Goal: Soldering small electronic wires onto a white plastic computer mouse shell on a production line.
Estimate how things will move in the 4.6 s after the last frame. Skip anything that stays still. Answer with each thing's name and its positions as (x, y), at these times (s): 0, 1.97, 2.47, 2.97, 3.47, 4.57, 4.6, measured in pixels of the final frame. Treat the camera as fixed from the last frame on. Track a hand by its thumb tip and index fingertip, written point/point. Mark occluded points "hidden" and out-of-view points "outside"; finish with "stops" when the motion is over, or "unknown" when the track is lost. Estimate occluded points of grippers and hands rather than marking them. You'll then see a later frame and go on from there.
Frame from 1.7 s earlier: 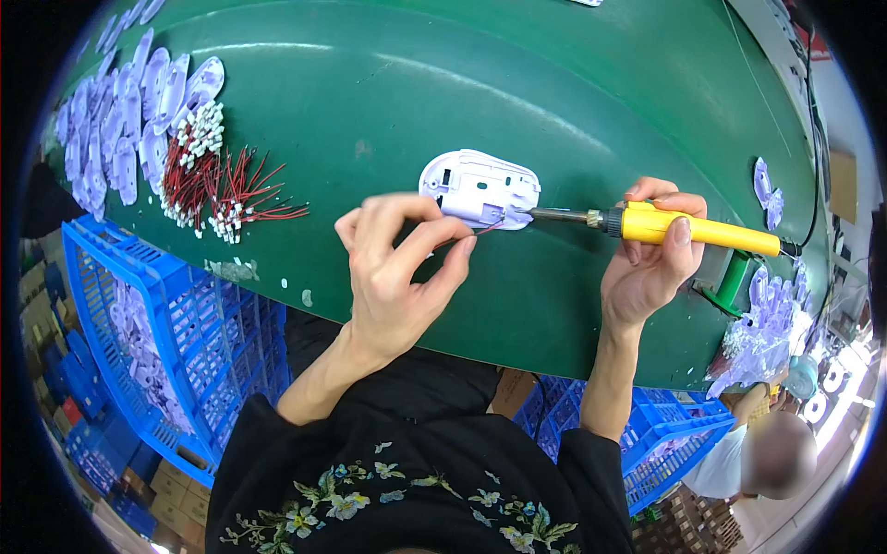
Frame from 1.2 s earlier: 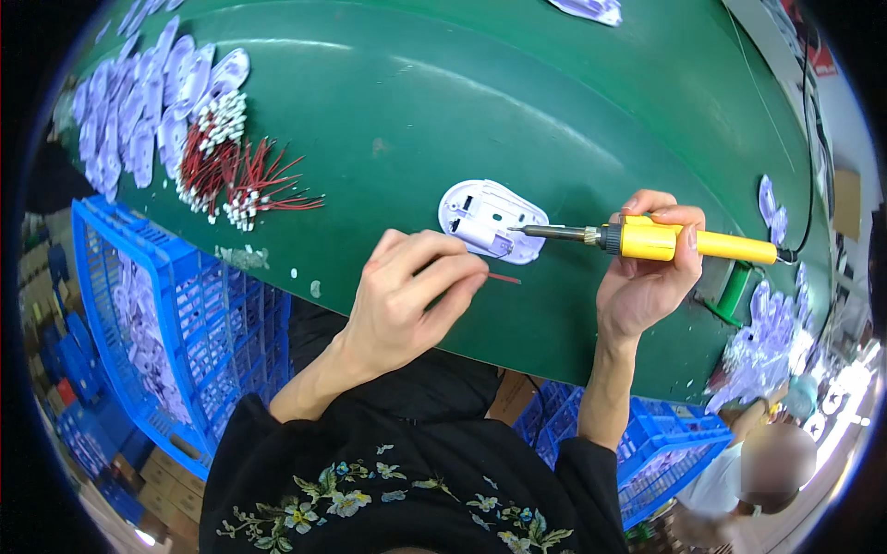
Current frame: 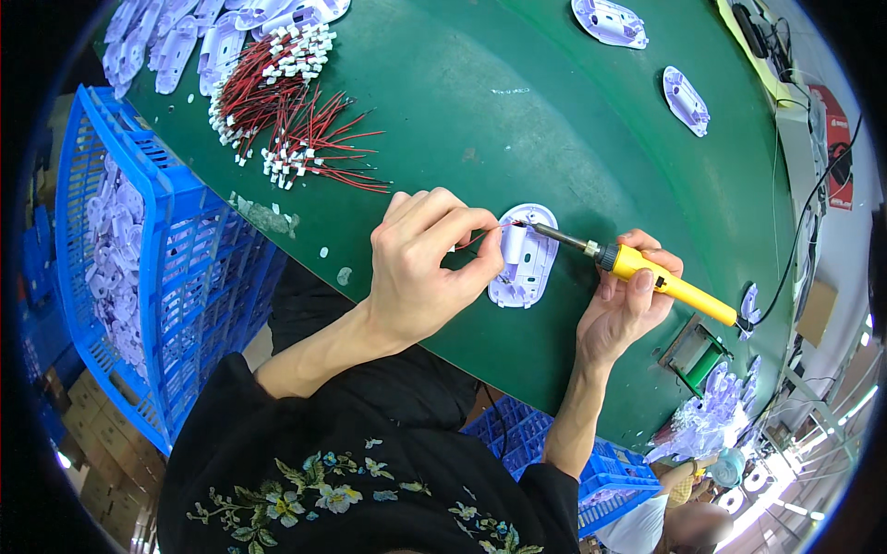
yellow soldering iron: (644, 271) (654, 287) (677, 305) (679, 325) (672, 308) (669, 300) (666, 297)
white plastic mouse shell: hidden hidden hidden outside outside (531, 212) (531, 212)
right hand: (645, 272)/(650, 253) (658, 295)/(666, 268) (689, 315)/(683, 285) (692, 330)/(681, 303) (674, 301)/(671, 288) (686, 303)/(678, 283) (683, 298)/(675, 278)

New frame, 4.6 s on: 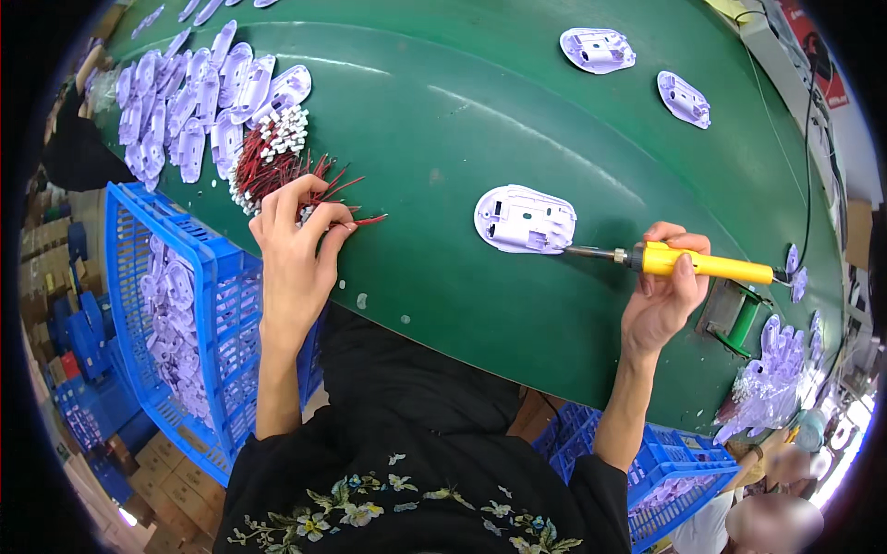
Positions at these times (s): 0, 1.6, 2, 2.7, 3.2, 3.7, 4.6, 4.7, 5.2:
yellow soldering iron: (669, 260) (660, 251) (668, 257) (661, 255) (670, 259) (685, 262) (611, 238) (608, 237) (603, 240)
white plastic mouse shell: (525, 219) (525, 219) (525, 219) (525, 219) (525, 219) (518, 232) (468, 260) stops
red and black wire with white connector: (358, 222) (531, 246) (531, 244) (533, 245) (533, 245) (527, 267) (455, 273) stops
left hand: (343, 232)/(337, 215) (519, 253)/(518, 249) (518, 252)/(518, 247) (519, 253)/(518, 249) (516, 252)/(517, 246) (508, 275)/(509, 271) (469, 258)/(460, 256) (470, 257)/(458, 260) (466, 257)/(453, 260)
right hand: (684, 256)/(675, 240) (670, 241)/(666, 229) (686, 252)/(673, 235) (673, 250)/(669, 234) (690, 257)/(675, 237) (722, 261)/(690, 240) (615, 232)/(620, 213) (607, 233)/(617, 214) (600, 241)/(616, 219)

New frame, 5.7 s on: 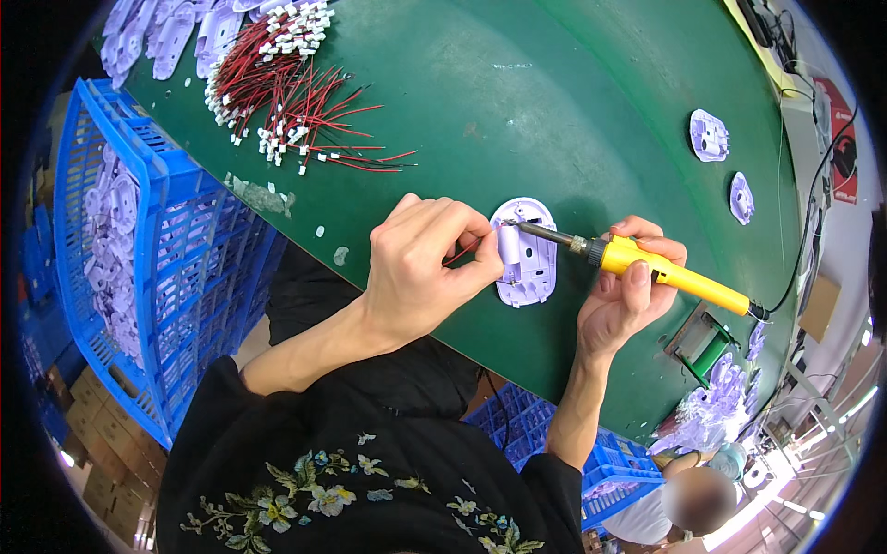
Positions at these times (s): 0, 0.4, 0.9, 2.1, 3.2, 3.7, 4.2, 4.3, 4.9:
yellow soldering iron: (633, 260) (634, 262) (639, 260) (638, 265) (673, 289) (677, 285) (675, 289) (677, 286) (657, 263)
white plastic mouse shell: hidden hidden hidden hidden outside outside (539, 101) (525, 181) (511, 178)
left hand: (485, 236)/(476, 239) (485, 235)/(474, 241) (478, 235)/(471, 236) (477, 231)/(468, 235) (42, 237)/(37, 232) outside (486, 117)/(507, 92) (486, 198)/(513, 168) (316, 116)/(320, 101)
right hand: (633, 262)/(646, 241) (634, 263)/(648, 242) (640, 263)/(653, 242) (644, 269)/(653, 246) (666, 284)/(668, 267) (670, 276)/(671, 259) (683, 297)/(675, 264) (695, 292)/(678, 260) (685, 261)/(662, 240)

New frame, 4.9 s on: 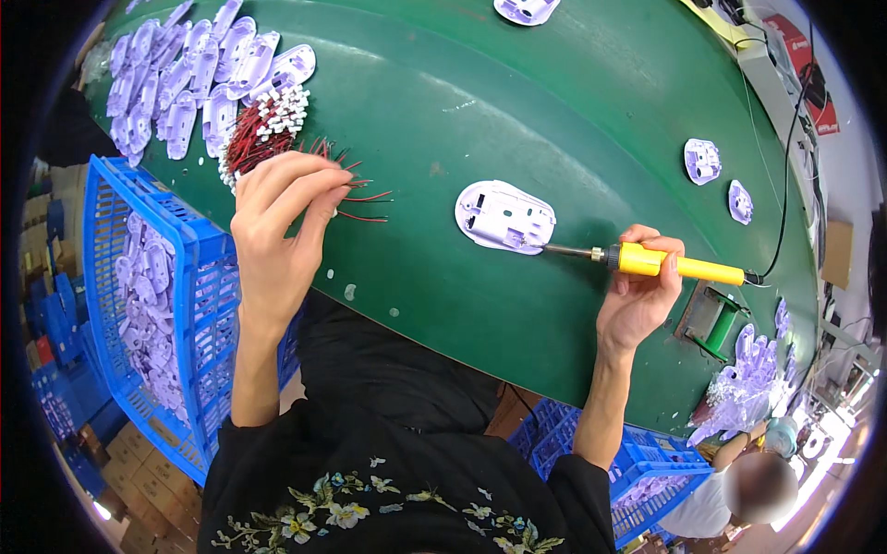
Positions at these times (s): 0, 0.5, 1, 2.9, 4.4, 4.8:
yellow soldering iron: (649, 262) (642, 258) (635, 260) (645, 262) (607, 199) (590, 204)
white plastic mouse shell: (504, 217) (504, 217) (504, 217) (504, 217) (448, 250) (448, 247)
red and black wire with white connector: (353, 183) (434, 209) (466, 239) (501, 246) (437, 219) (447, 217)
left hand: (335, 191)/(336, 179) (412, 211)/(419, 197) (447, 252)/(457, 235) (485, 256)/(489, 255) (436, 241)/(431, 241) (436, 234)/(429, 236)
right hand: (672, 254)/(650, 239) (651, 253)/(645, 237) (646, 258)/(643, 239) (659, 261)/(653, 239) (636, 187)/(604, 179) (605, 193)/(595, 184)

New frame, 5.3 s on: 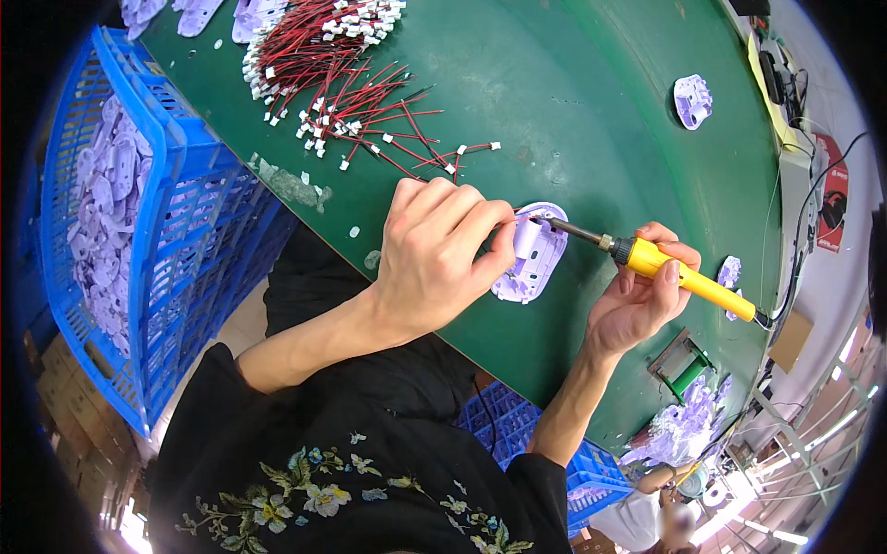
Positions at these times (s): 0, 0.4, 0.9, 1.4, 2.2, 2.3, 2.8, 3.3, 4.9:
yellow soldering iron: (653, 263) (653, 263) (671, 276) (694, 297) (697, 301) (696, 304) (701, 309) (701, 306) (680, 301)
white plastic mouse shell: (529, 252) (529, 252) (529, 252) (539, 269) hidden hidden hidden hidden hidden
white plastic mouse shell: hidden hidden hidden hidden hidden outside outside outside (563, 208)
red and black wire with white connector: (481, 229) (481, 229) (481, 229) (481, 229) (481, 229) (481, 229) (528, 153) hidden (535, 250)
left hand: (498, 225)/(499, 226) (497, 223)/(499, 227) (499, 227)/(496, 225) (543, 316)/(565, 305) (130, 182)/(102, 141) (356, 213)/(363, 162) (483, 148)/(505, 136) outside (513, 252)/(522, 247)
right hand: (671, 261)/(666, 244) (670, 262)/(667, 244) (695, 281)/(683, 257) (718, 310)/(707, 283) (719, 307)/(712, 283) (717, 308)/(710, 286) (714, 306)/(706, 290) (709, 300)/(705, 289) (694, 305)/(687, 280)

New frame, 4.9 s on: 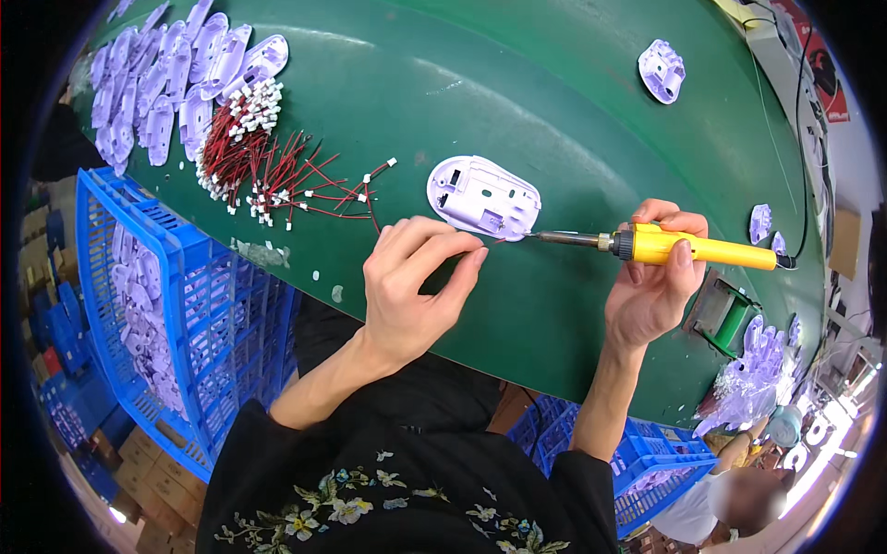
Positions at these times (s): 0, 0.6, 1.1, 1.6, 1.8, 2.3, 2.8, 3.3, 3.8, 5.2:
yellow soldering iron: (663, 245) (634, 232) (634, 234) (634, 233) (636, 244) (642, 245) (652, 247) (646, 249) (622, 220) (599, 227)
white plastic mouse shell: (484, 198) (484, 198) (484, 198) (484, 198) (484, 198) (484, 198) (484, 198) (495, 251) (481, 247) (481, 247)
red and black wire with white connector: (489, 245) (469, 252) (469, 251) (468, 249) (469, 249) (471, 250) (502, 241) (499, 293) (456, 233) (433, 239)
left hand: (468, 254)/(470, 247) (478, 253)/(472, 244) (477, 250)/(470, 246) (475, 248)/(474, 245) (475, 247)/(476, 243) (476, 247)/(477, 244) (481, 250)/(484, 242) (478, 301)/(484, 289) (439, 247)/(438, 240) (434, 236)/(432, 231)
right hand: (677, 244)/(668, 218) (645, 225)/(641, 208) (642, 229)/(644, 209) (642, 231)/(645, 210) (638, 245)/(648, 216) (648, 248)/(654, 215) (673, 247)/(662, 220) (688, 245)/(655, 219) (655, 213)/(620, 197) (599, 229)/(613, 199)

